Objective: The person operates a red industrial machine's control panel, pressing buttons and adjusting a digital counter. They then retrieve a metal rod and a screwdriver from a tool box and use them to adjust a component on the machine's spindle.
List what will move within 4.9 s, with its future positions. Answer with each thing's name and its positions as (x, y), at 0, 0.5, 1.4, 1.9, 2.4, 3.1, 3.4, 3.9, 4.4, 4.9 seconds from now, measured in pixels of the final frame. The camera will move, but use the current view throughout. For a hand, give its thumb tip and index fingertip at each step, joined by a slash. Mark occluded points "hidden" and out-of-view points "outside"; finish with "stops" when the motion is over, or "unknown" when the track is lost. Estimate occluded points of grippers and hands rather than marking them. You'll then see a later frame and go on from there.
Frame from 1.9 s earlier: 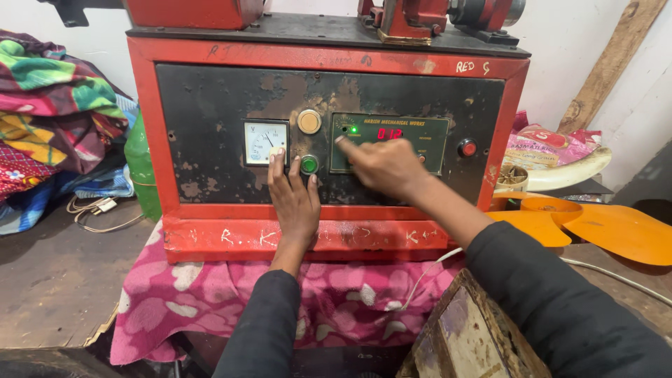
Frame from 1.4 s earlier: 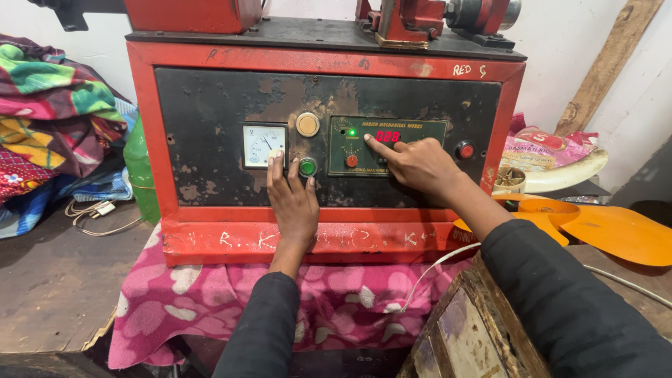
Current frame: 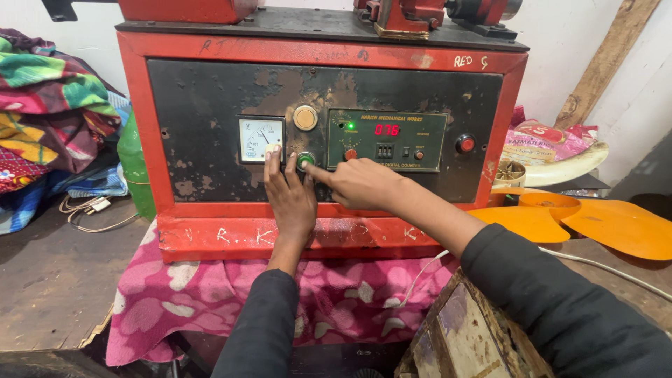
right hand: (340, 190)/(307, 163) (357, 150)/(352, 136) (368, 156)/(358, 131) (332, 187)/(309, 161) (333, 188)/(311, 165) (362, 152)/(351, 124) (363, 158)/(349, 130) (365, 157)/(352, 123) (363, 158)/(350, 126) (345, 181)/(308, 166)

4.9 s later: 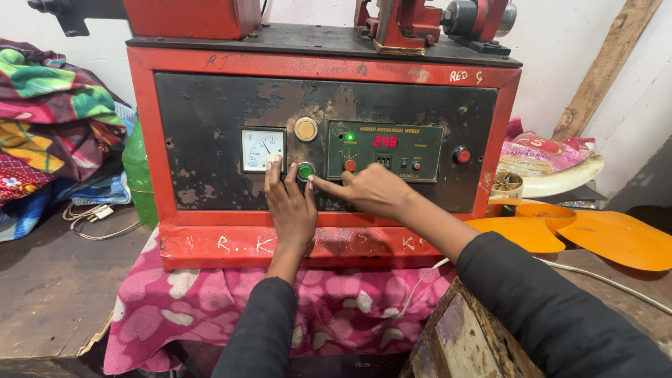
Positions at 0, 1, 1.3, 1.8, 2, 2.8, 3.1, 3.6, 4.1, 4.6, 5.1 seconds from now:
left hand: (309, 183)/(293, 163) (310, 183)/(294, 164) (309, 184)/(293, 165) (309, 185)/(294, 164) (312, 183)/(296, 163) (312, 182)/(296, 164) (311, 183)/(295, 164) (309, 182)/(294, 162) (308, 182)/(292, 163) (309, 184)/(306, 158) (311, 184)/(307, 157)
right hand: (345, 191)/(309, 175) (343, 171)/(348, 141) (345, 192)/(325, 156) (339, 208)/(314, 171) (344, 185)/(342, 141) (343, 193)/(338, 149) (340, 195)/(336, 150) (412, 134)/(429, 91) (429, 142)/(449, 102) (323, 177)/(320, 126) (327, 182)/(316, 131)

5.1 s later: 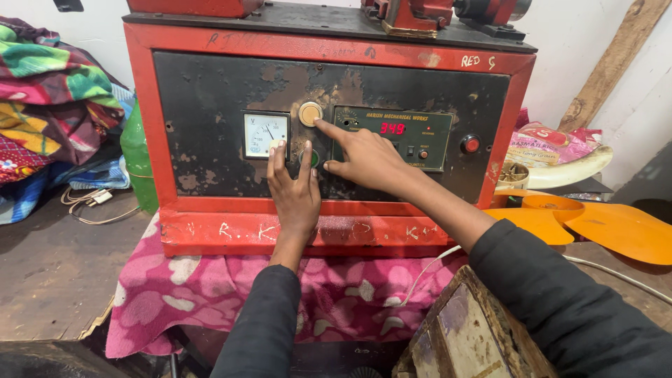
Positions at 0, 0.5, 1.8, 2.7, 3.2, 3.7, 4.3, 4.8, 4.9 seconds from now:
right hand: (329, 170)/(319, 117) (343, 160)/(314, 118) (432, 129)/(446, 132) (333, 181)/(316, 126) (374, 160)/(359, 129) (438, 154)/(423, 133) (341, 169)/(317, 116) (345, 168)/(318, 123) (350, 161)/(327, 123)

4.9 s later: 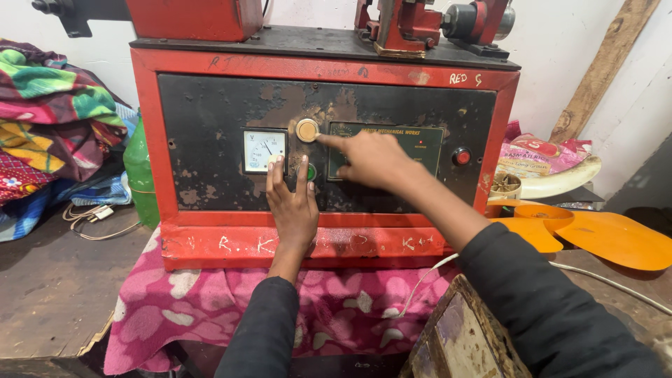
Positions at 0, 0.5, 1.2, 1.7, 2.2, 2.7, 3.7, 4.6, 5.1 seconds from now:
right hand: (347, 174)/(324, 138) (423, 186)/(400, 138) (441, 177)/(421, 141) (346, 182)/(331, 128) (349, 188)/(329, 128) (386, 151)/(396, 149) (416, 154)/(447, 161) (334, 186)/(323, 147) (338, 193)/(322, 152)

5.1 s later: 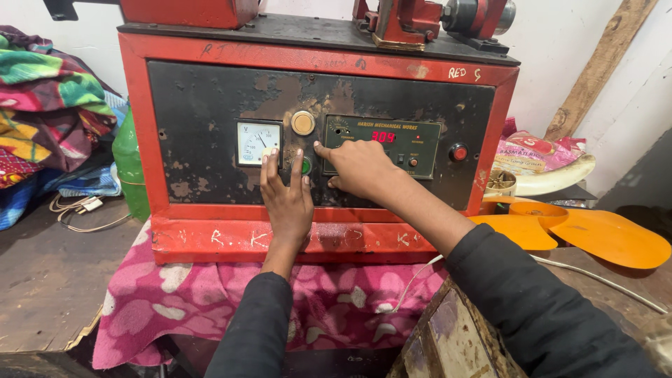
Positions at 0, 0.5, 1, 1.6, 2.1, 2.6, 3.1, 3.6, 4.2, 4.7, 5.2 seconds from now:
left hand: (305, 179)/(300, 153) (303, 179)/(300, 154) (303, 179)/(298, 153) (303, 179)/(298, 153) (306, 180)/(298, 153) (310, 182)/(301, 154) (309, 182)/(296, 152) (322, 187)/(302, 153) (318, 206)/(298, 177) (301, 154)/(271, 116) (304, 186)/(275, 154)
right hand: (333, 188)/(318, 146) (415, 146)/(439, 143) (417, 149)/(439, 150) (412, 149)/(431, 136) (355, 187)/(343, 109) (356, 180)/(350, 112) (357, 176)/(354, 109) (375, 170)/(391, 98) (368, 193)/(391, 127) (366, 221)/(390, 163) (362, 234)/(377, 181)

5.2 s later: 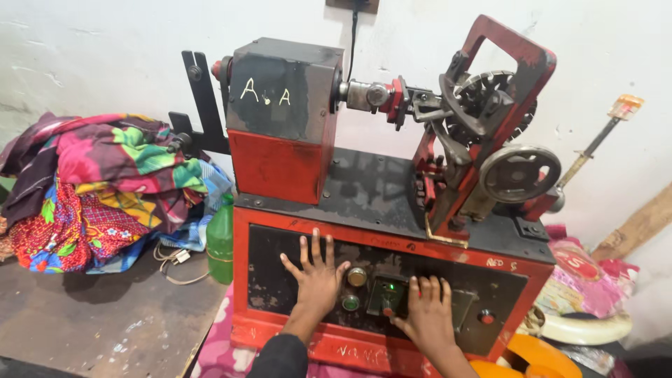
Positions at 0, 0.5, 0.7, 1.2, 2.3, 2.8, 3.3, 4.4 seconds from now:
left hand: (349, 263)/(328, 233) (347, 273)/(326, 243) (345, 272)/(324, 243) (343, 109)/(336, 85) (351, 88)/(353, 50) (325, 58)/(325, 45) (327, 105)/(318, 81) outside
right hand: (392, 317)/(414, 274) (407, 306)/(403, 284) (408, 304)/(404, 284) (353, 95)/(347, 82) (358, 54)/(363, 22) (343, 53)/(342, 31) (333, 100)/(327, 79) outside

